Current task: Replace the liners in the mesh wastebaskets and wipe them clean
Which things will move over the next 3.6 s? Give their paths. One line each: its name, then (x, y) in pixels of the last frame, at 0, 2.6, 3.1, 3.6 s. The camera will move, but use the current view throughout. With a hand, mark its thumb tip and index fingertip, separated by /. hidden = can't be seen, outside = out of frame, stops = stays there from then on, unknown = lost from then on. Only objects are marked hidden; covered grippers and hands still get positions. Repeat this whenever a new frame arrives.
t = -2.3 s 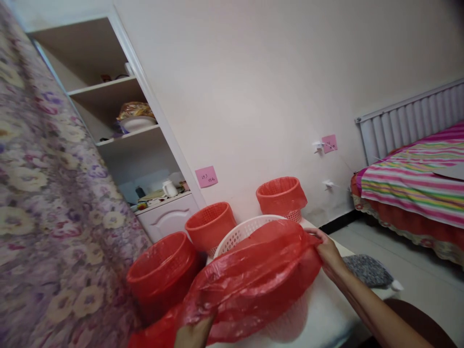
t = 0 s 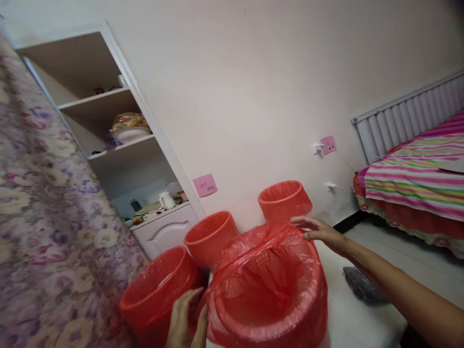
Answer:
red plastic bin liner: (267, 285) (282, 295) stops
white mesh wastebasket: (270, 304) (286, 309) (284, 308) (286, 315)
right hand: (304, 234)/(293, 222) (328, 276)/(319, 270) (333, 286)/(324, 278) (336, 312)/(328, 303)

